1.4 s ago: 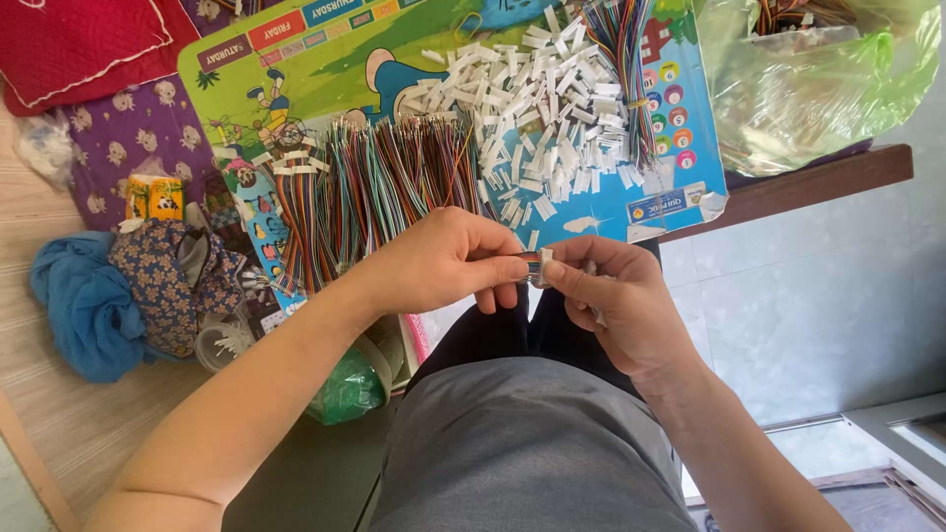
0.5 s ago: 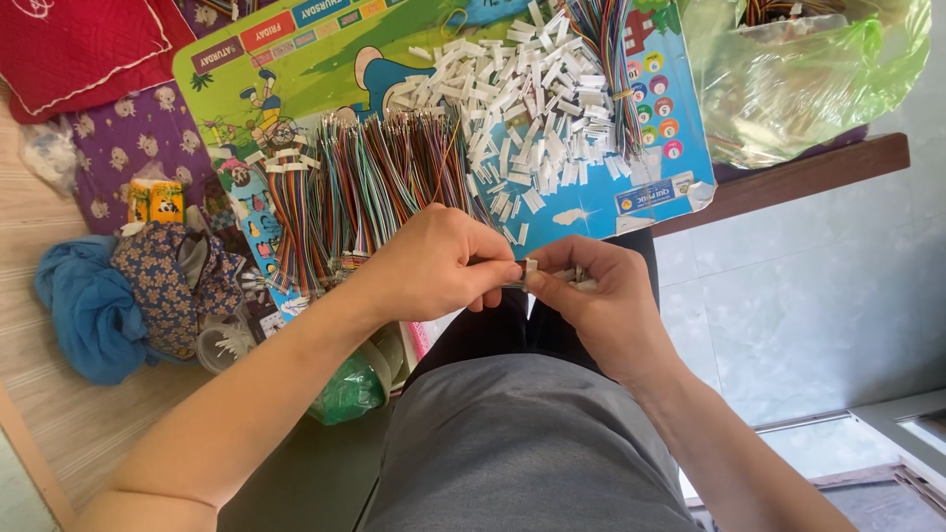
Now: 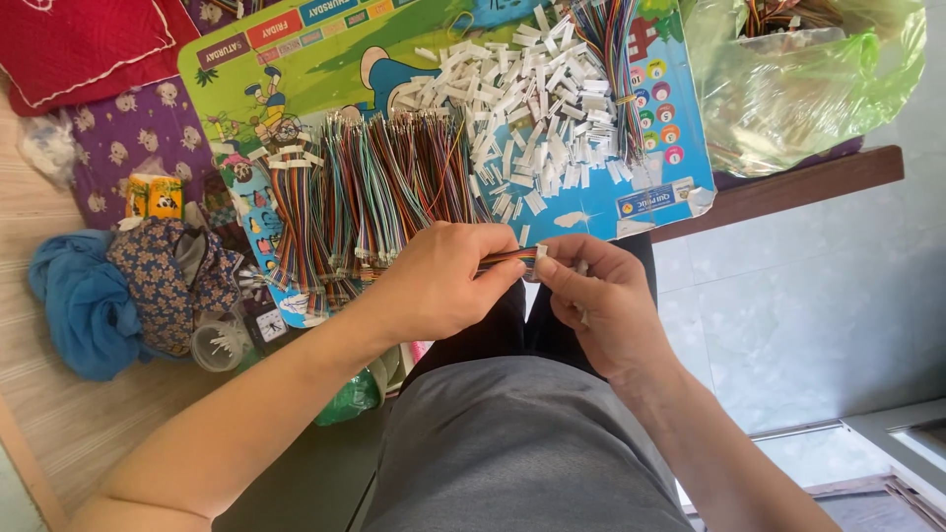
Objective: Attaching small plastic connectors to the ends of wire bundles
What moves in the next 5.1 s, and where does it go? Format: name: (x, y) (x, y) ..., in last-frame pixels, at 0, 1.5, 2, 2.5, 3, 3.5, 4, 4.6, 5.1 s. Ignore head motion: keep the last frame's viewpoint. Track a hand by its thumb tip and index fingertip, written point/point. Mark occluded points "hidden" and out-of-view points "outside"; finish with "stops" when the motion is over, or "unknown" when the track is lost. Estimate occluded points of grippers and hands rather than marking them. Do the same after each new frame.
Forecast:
multicolored wire bundle: (500, 260) (296, 218) stops
multicolored wire bundle: hidden (470, 199) (470, 199) (470, 199) (470, 199) (470, 199) (470, 199) (470, 199) (578, 150)
multicolored wire bundle: hidden (366, 194) (375, 183) (393, 171) (396, 176) (393, 171) (404, 175) stops
handful of white connectors: (582, 288) (573, 281) (568, 282) (528, 289) (540, 291) (542, 283) (542, 281) (534, 275) hidden
small white connector: (541, 257) hidden (287, 149) stops
left hand: (520, 263)/(501, 280) (348, 187)/(339, 186) (413, 236)/(422, 221) (418, 222)/(417, 209) (400, 202)/(414, 192) (414, 216)/(414, 174) (418, 208)/(398, 155) (374, 146)/(376, 130) (511, 239)/(475, 159)
right hand: (534, 265)/(533, 257) (553, 242)/(537, 235) (547, 238)/(527, 240) (496, 240)/(476, 253) (508, 246)/(489, 248) (514, 241)/(496, 242) (518, 233)/(489, 241) (516, 214)/(475, 228) (521, 226)/(519, 241)

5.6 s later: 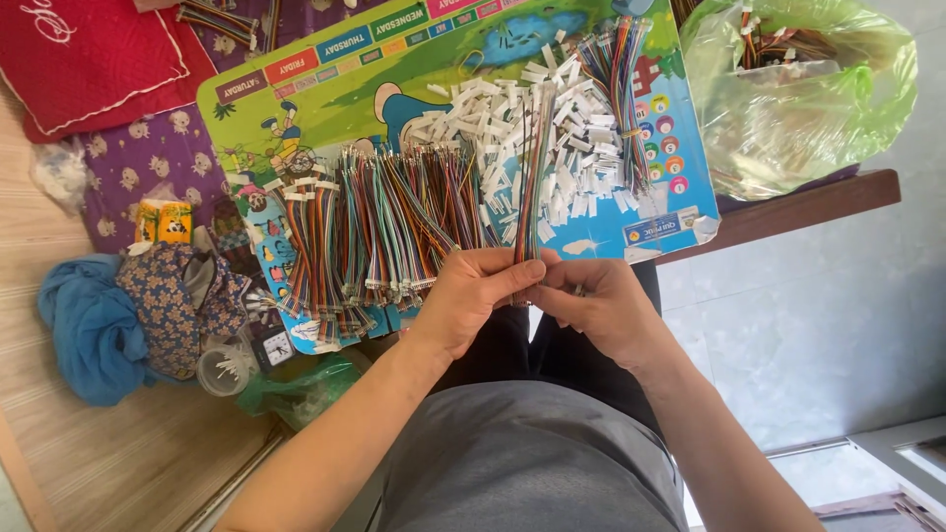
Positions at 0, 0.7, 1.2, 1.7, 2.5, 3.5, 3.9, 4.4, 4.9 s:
multicolored wire bundle: (532, 192) (523, 245) (540, 294) (539, 329) (531, 342) (516, 322) (507, 318) (491, 296) (499, 315)
handful of white connectors: hidden hidden (627, 313) (628, 309) (629, 304) (630, 296) (621, 295) (612, 293) (613, 325)
small white connector: hidden hidden hidden hidden hidden hidden hidden (585, 259) (571, 286)
left hand: (540, 265)/(548, 254) (538, 230)/(547, 232) (575, 268)/(579, 273) (588, 303)/(590, 309) (586, 304)/(593, 312) (580, 275)/(587, 286) (574, 269)/(577, 271) (544, 263)/(551, 269) (567, 300)/(572, 304)
right hand: (529, 294)/(537, 304) (541, 340)/(553, 351) (586, 257)/(587, 305) (573, 253)/(568, 260) (586, 256)/(578, 267) (594, 229)/(581, 281) (572, 239)/(568, 254) (591, 267)/(567, 242) (574, 293)/(563, 273)

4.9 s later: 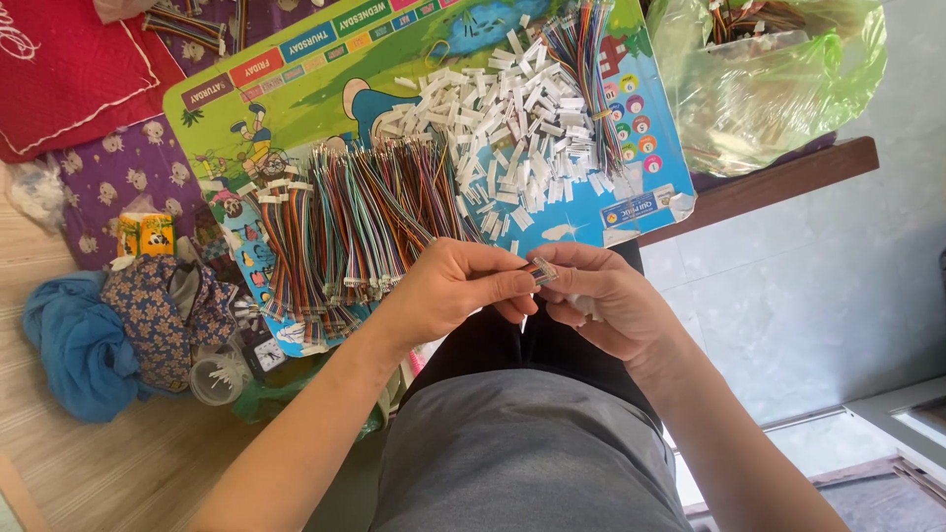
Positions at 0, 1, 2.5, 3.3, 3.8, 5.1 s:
multicolored wire bundle: (473, 303) (452, 301) (455, 294) (446, 286) (446, 288) (436, 284)
handful of white connectors: (585, 306) (603, 301) (586, 297) (576, 280) stops
small white connector: (542, 269) (542, 280) (531, 281) (526, 275) (524, 282) (528, 283)
left hand: (535, 283)/(540, 286) (522, 295)/(525, 304) (509, 297)/(516, 308) (501, 284)/(509, 302) (509, 288)/(512, 293) (510, 287)/(504, 308)
right hand: (546, 276)/(534, 257) (550, 294)/(536, 269) (534, 294)/(524, 276) (526, 289)/(524, 276) (525, 297)/(523, 285) (525, 290)/(524, 285)

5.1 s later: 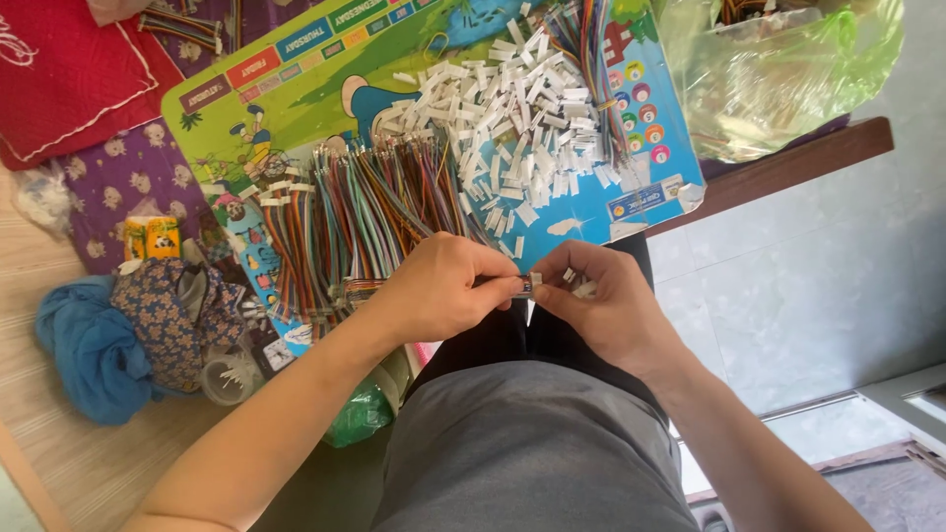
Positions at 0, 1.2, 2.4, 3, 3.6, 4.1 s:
multicolored wire bundle: (440, 288) (438, 275) (311, 264) (307, 250) stops
multicolored wire bundle: (398, 202) (398, 202) (398, 202) (394, 210) (473, 187) (483, 222)
handful of white connectors: (579, 284) (578, 271) (556, 281) (544, 300) (531, 320) hidden
small white connector: (535, 284) (531, 268) (291, 176) (294, 187) stops
left hand: (517, 287)/(511, 308) (513, 270)/(503, 285) (293, 197)/(306, 199) (375, 232)/(386, 233) (479, 268)/(499, 268) (506, 254)/(512, 243)
right hand: (532, 290)/(531, 284) (529, 278)/(529, 264) (534, 224)/(519, 256) (430, 245)/(432, 255) (486, 284)/(498, 302) (499, 300)/(506, 316)

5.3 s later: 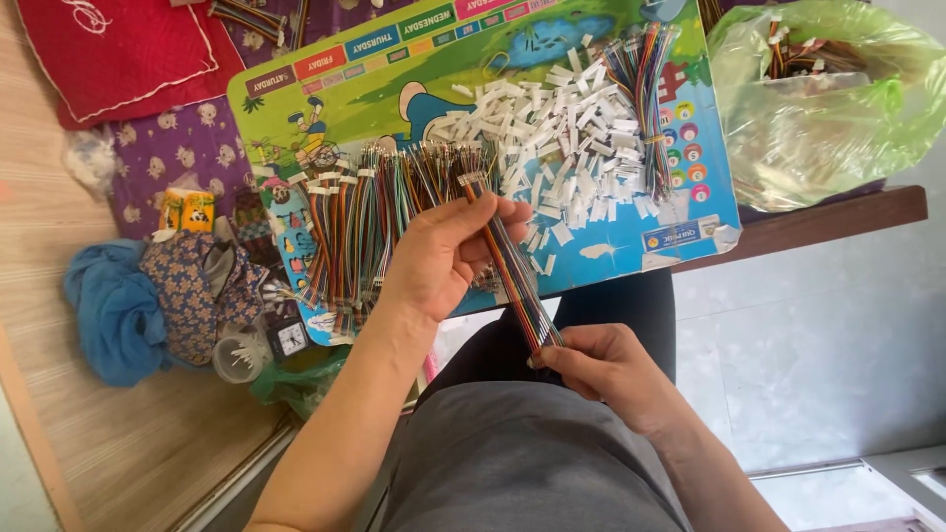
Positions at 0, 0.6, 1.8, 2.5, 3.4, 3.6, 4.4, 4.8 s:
multicolored wire bundle: (510, 269) (542, 315) (525, 292) (524, 292) (516, 303) (513, 299) (499, 295) (496, 298)
handful of white connectors: hidden (637, 300) (615, 302) (621, 291) (634, 298) (628, 303) (638, 301) (637, 298)
small white connector: hidden hidden hidden (604, 256) (577, 281) (581, 282) (582, 289) (580, 292)
left hand: (492, 197)/(508, 204) (582, 284)/(587, 286) (575, 261)/(579, 268) (564, 255)/(571, 261) (594, 311)/(587, 322) (588, 303)/(584, 317) (568, 299)/(567, 311) (568, 298)/(565, 309)
right hand: (541, 353)/(542, 375) (569, 238)/(560, 276) (579, 225)/(570, 247) (618, 261)/(584, 237) (589, 295)/(579, 278) stops

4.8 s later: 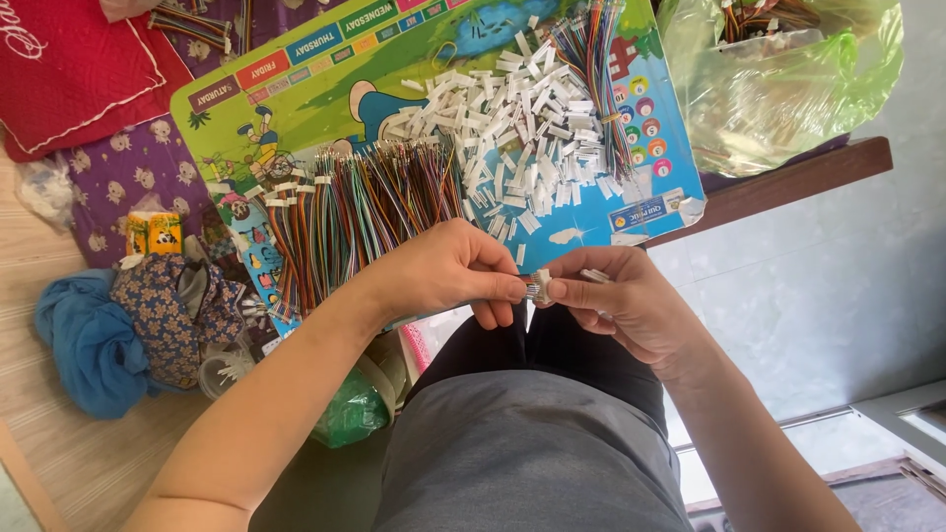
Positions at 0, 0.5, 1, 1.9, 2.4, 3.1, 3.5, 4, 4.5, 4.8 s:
multicolored wire bundle: (455, 301) (458, 299) (456, 291) (466, 304) (450, 293) (448, 287) (456, 287) (445, 271) (405, 289) (320, 255)
handful of white connectors: (597, 287) (598, 286) (583, 284) (589, 284) (583, 287) (591, 279) (588, 279) (586, 273) (557, 288) hidden
small white connector: (541, 285) (542, 286) (531, 281) (540, 283) (533, 284) (542, 275) (543, 273) (544, 268) (485, 257) (317, 196)
left hand: (526, 295)/(524, 305) (524, 300)/(525, 309) (519, 294)/(519, 306) (517, 284)/(524, 301) (516, 292)/(521, 308) (520, 282)/(511, 300) (524, 284)/(520, 304) (530, 279)/(519, 275) (470, 268)/(462, 275) (322, 218)/(313, 216)
right hand: (549, 292)/(540, 278) (546, 292)/(540, 285) (531, 287)/(530, 281) (540, 292)/(538, 283) (535, 294)/(531, 284) (544, 284)/(545, 279) (544, 281)/(540, 276) (548, 275)/(545, 275) (520, 264)/(513, 279) (493, 270)/(488, 272)

